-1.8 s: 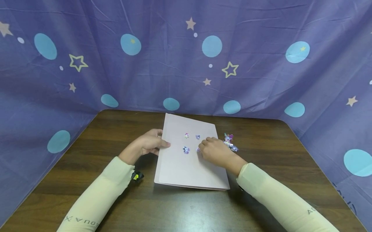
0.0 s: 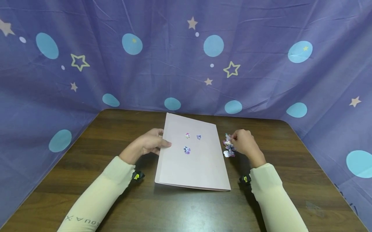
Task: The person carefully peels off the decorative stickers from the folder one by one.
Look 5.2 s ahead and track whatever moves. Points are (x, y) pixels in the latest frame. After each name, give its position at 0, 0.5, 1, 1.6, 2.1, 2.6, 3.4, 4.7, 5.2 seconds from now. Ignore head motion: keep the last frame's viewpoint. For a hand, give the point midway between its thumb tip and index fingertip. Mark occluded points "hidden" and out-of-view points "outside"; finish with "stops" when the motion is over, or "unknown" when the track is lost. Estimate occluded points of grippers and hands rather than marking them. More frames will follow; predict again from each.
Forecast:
blue and purple cartoon sticker: (187, 150) (187, 150) (187, 150) (188, 149) (188, 148) (187, 148) (187, 148) (198, 143) (224, 136)
right hand: (228, 140) (221, 141) (203, 141) (185, 147) (183, 150) (184, 152) (186, 151) (202, 143) (225, 138)

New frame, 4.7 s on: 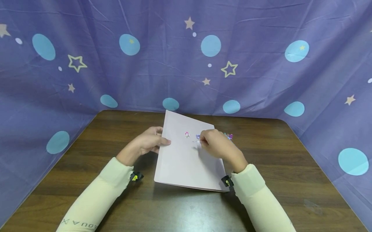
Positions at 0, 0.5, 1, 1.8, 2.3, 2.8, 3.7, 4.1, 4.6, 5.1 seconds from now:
blue and purple cartoon sticker: (196, 143) (222, 136) (227, 138) (226, 137) hidden hidden hidden hidden hidden hidden
right hand: (200, 143) (223, 137) (228, 140) (227, 141) (213, 138) (198, 138) (196, 138) (197, 137) (200, 136) (195, 140)

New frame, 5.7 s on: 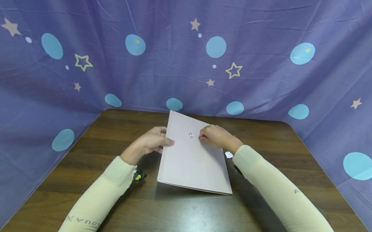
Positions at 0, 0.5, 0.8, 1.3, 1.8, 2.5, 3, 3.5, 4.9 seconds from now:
small purple cartoon sticker: (201, 137) (200, 136) (207, 136) (218, 137) (229, 137) hidden hidden hidden hidden
right hand: (197, 139) (199, 138) (201, 135) (217, 135) (227, 140) (220, 136) (201, 137) (190, 137) (186, 137)

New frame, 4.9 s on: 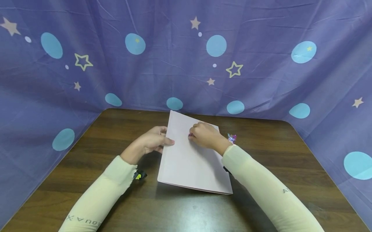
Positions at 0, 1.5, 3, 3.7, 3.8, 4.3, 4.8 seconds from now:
pink and white cartoon sticker: (190, 135) (192, 134) (227, 133) (230, 137) (230, 137) (230, 137) hidden
right hand: (186, 137) (190, 135) (229, 135) (235, 142) (236, 142) (232, 140) (224, 142)

